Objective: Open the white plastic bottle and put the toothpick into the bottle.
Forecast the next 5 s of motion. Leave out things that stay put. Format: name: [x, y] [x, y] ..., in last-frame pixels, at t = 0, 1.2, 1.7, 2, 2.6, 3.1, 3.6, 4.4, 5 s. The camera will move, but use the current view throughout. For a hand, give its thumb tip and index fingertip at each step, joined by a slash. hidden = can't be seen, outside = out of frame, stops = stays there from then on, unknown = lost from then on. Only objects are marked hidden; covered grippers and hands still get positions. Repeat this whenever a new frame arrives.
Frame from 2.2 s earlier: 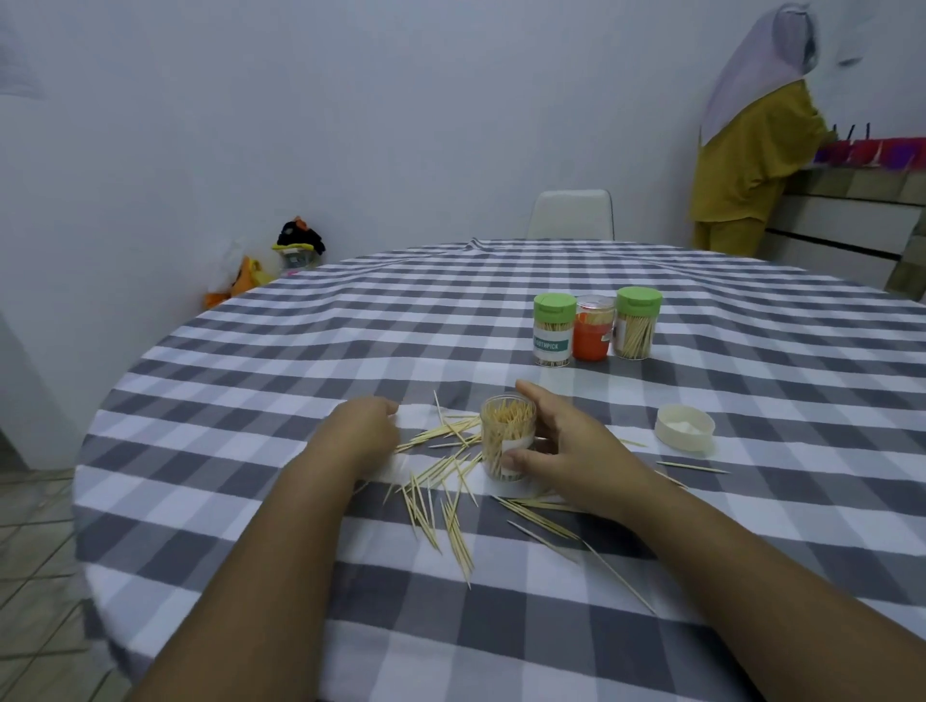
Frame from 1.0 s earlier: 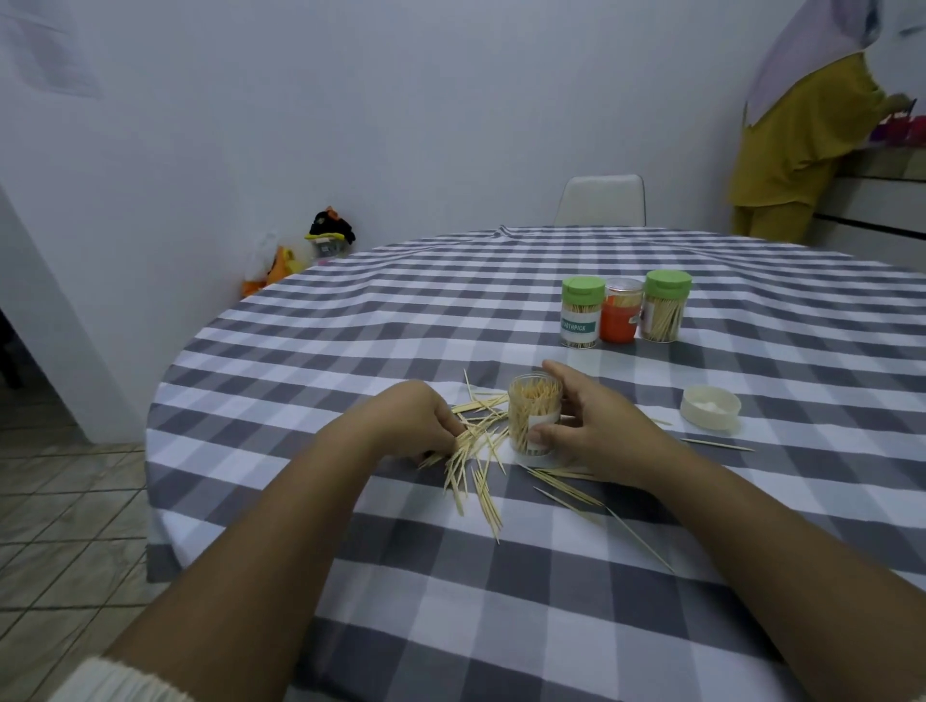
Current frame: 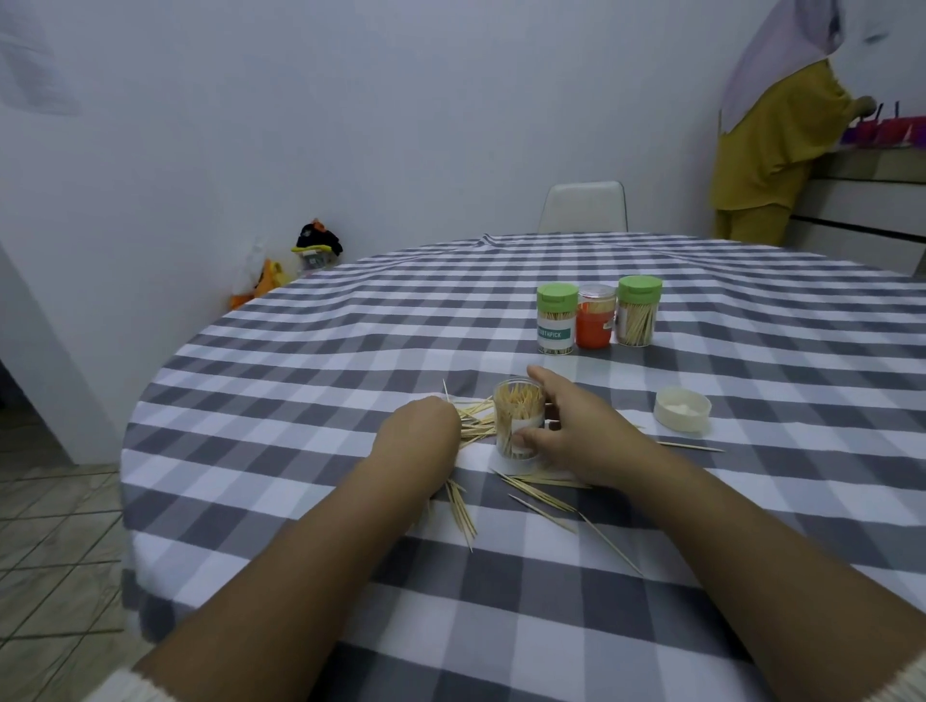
open clear toothpick bottle with white label: [519, 420] [517, 416] [518, 420] [519, 422] [519, 416] [519, 419] [519, 416] [518, 416] [539, 410]
bunch of wooden toothpicks: [460, 433] [471, 331] [507, 364] [517, 375] hidden hidden hidden hidden hidden
left hand: [438, 451]/[436, 433] [476, 329]/[486, 316] [509, 365]/[525, 356] [518, 377]/[533, 370] [517, 434]/[540, 396] [523, 431]/[532, 403] [522, 435]/[530, 400] [440, 387]/[439, 370] [496, 425]/[495, 400]
right hand: [513, 430]/[524, 357] [509, 430]/[522, 356] [512, 428]/[514, 351] [511, 430]/[511, 366] [504, 404]/[507, 337] [506, 406]/[504, 345] [533, 376]/[526, 363] [511, 430]/[523, 350] [535, 422]/[543, 347]

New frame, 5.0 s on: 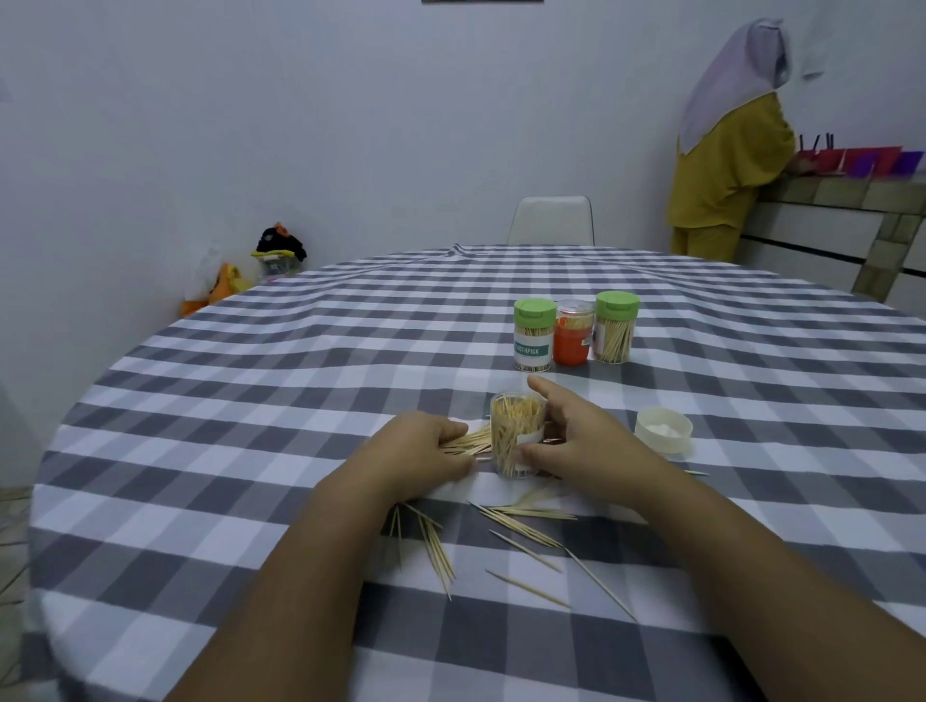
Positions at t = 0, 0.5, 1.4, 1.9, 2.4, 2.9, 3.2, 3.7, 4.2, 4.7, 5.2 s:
open clear toothpick bottle with white label: [518, 434] [511, 439] [487, 452] [502, 442] [505, 440] [507, 439] [509, 439] [519, 444] stops
bunch of wooden toothpicks: [466, 444] [465, 439] [428, 338] [492, 383] [507, 405] [503, 407] [506, 405] [523, 413] hidden hidden hidden
left hand: [473, 450]/[470, 421] [449, 434]/[454, 417] [425, 335]/[430, 317] [488, 382]/[498, 367] [501, 381]/[504, 377] [489, 433]/[517, 400] [510, 449]/[515, 405] [519, 455]/[523, 406] [521, 452]/[531, 415] [523, 447]/[528, 406] [518, 451]/[526, 405]
right hand: [514, 447]/[522, 367] [506, 456]/[515, 375] [483, 467]/[489, 382] [496, 451]/[508, 372] [495, 452]/[508, 369] [508, 415]/[503, 359] [520, 393]/[529, 397] [531, 389]/[546, 391] [500, 398]/[508, 342] [508, 398]/[491, 361] [521, 387]/[504, 392]

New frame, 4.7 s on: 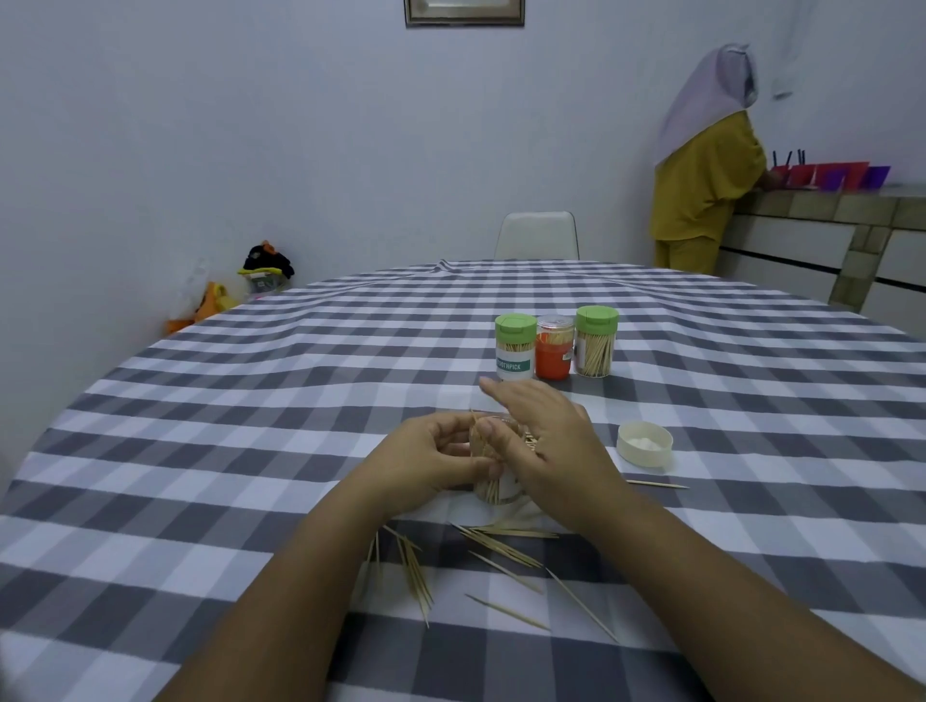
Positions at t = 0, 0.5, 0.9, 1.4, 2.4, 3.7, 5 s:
open clear toothpick bottle with white label: [496, 462] [497, 460] [496, 460] [486, 459] [460, 456] [452, 453] [475, 452]
bunch of wooden toothpicks: [533, 447] [533, 447] [533, 447] [533, 447] [533, 447] [497, 442] [531, 351]
left hand: [502, 465]/[507, 423] [498, 470]/[506, 422] [497, 473]/[499, 420] [487, 468]/[490, 425] [458, 466]/[459, 419] [456, 459]/[451, 402] [483, 460]/[472, 405]
right hand: [485, 416]/[470, 378] [499, 404]/[484, 409] [513, 391]/[494, 400] [635, 471]/[627, 465] [576, 517]/[563, 505] [504, 460]/[497, 417] [527, 347]/[508, 353]

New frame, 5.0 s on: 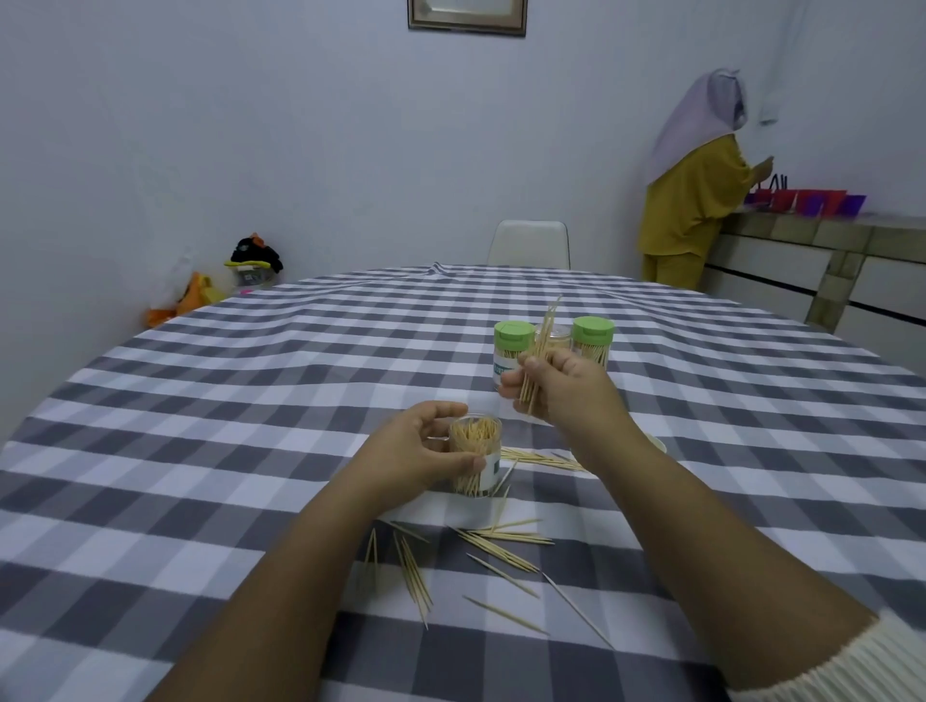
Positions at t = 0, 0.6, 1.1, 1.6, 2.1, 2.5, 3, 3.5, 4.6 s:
open clear toothpick bottle with white label: [475, 456] [475, 456] [475, 455] [475, 457] [469, 453] [474, 459] [471, 454] [464, 455] [451, 465]
bunch of wooden toothpicks: [537, 359] [489, 401] [482, 414] hidden hidden hidden hidden hidden hidden
left hand: [482, 464]/[472, 409] [484, 464]/[469, 408] [484, 462]/[469, 409] [480, 452]/[473, 409] [480, 457]/[463, 403] [470, 455]/[469, 414] [478, 463]/[466, 407] [467, 465]/[464, 408] [449, 474]/[450, 412]
right hand: [529, 355]/[511, 360] [480, 402]/[464, 410] [488, 393]/[471, 388] [464, 407]/[455, 385] [488, 376]/[471, 387] [446, 422]/[423, 406] [498, 389]/[474, 401] [541, 456]/[536, 462] [506, 525]/[522, 538]

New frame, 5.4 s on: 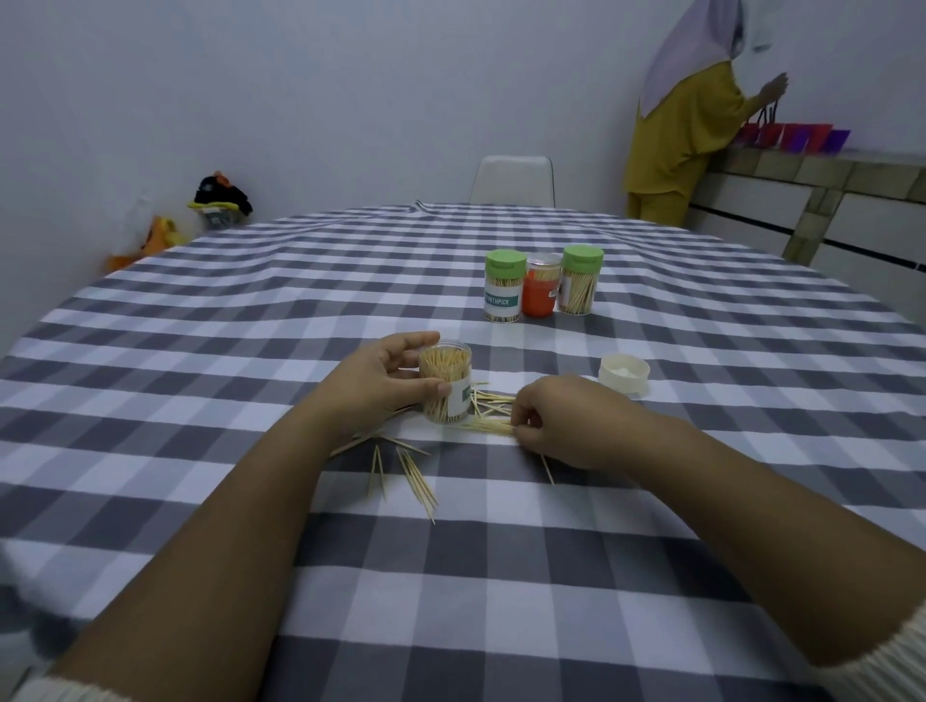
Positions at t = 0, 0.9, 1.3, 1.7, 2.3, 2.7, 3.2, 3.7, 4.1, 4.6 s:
open clear toothpick bottle with white label: [446, 382] [437, 378] [436, 380] [437, 379] [438, 378] [447, 378] [467, 382] stops
bunch of wooden toothpicks: [495, 423] [505, 407] [506, 403] [493, 402] [493, 395] [520, 336] [494, 298] [462, 344] [461, 343] [475, 343]
left hand: [448, 390]/[445, 335] [438, 384]/[436, 331] [439, 386]/[436, 332] [438, 385]/[437, 332] [440, 386]/[437, 332] [450, 388]/[445, 333] [472, 395]/[464, 335] [470, 401]/[464, 345] [469, 397]/[466, 333] [468, 391]/[457, 313]
right hand: [512, 429]/[511, 430] [517, 411]/[494, 400] [525, 434]/[527, 433] [515, 407]/[489, 368] [512, 395]/[508, 387] [525, 344]/[509, 354] [486, 289]/[471, 296] [471, 323]/[462, 326] [468, 328]/[451, 330] [477, 325]/[471, 343]

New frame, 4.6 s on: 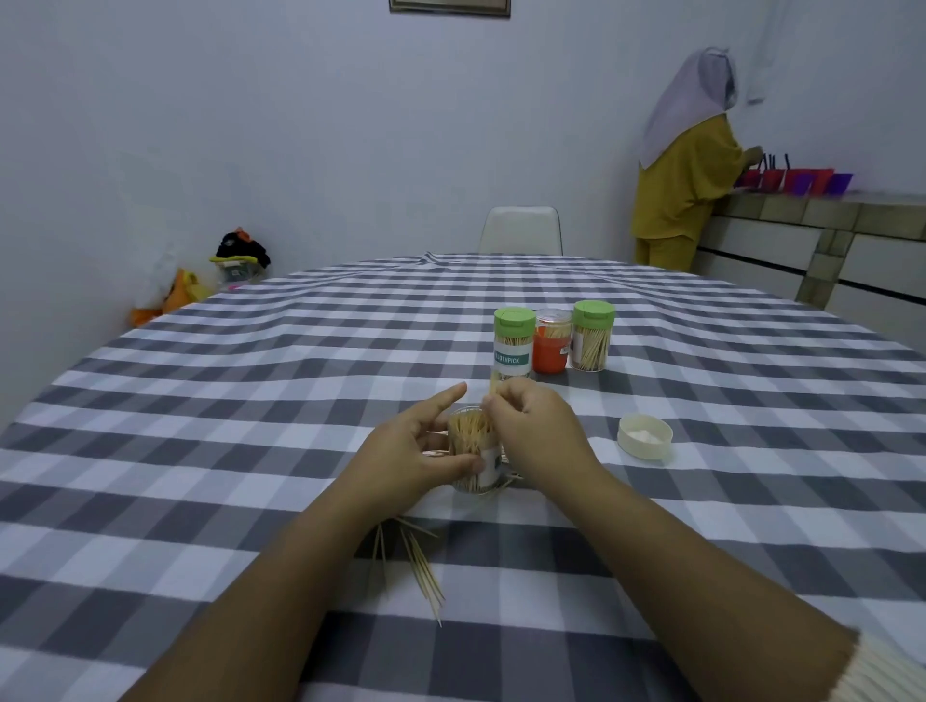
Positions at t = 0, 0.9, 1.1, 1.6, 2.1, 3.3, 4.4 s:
open clear toothpick bottle with white label: [475, 449] [469, 446] [473, 443] [572, 402] [547, 419] [547, 419] [505, 437]
small bunch of wooden toothpicks: [529, 464] [529, 464] [529, 464] [529, 464] [529, 464] [523, 470] [448, 386]
left hand: [478, 461]/[466, 377] [472, 454]/[444, 372] [470, 452]/[458, 397] [538, 457]/[513, 409] [479, 436]/[485, 412] [512, 473]/[514, 441] [450, 385]/[450, 365]
right hand: [487, 390]/[480, 408] [452, 423]/[450, 385] [459, 433]/[478, 362] [547, 389]/[576, 353] [566, 438]/[566, 415] [536, 468]/[535, 460] [497, 452]/[502, 385]

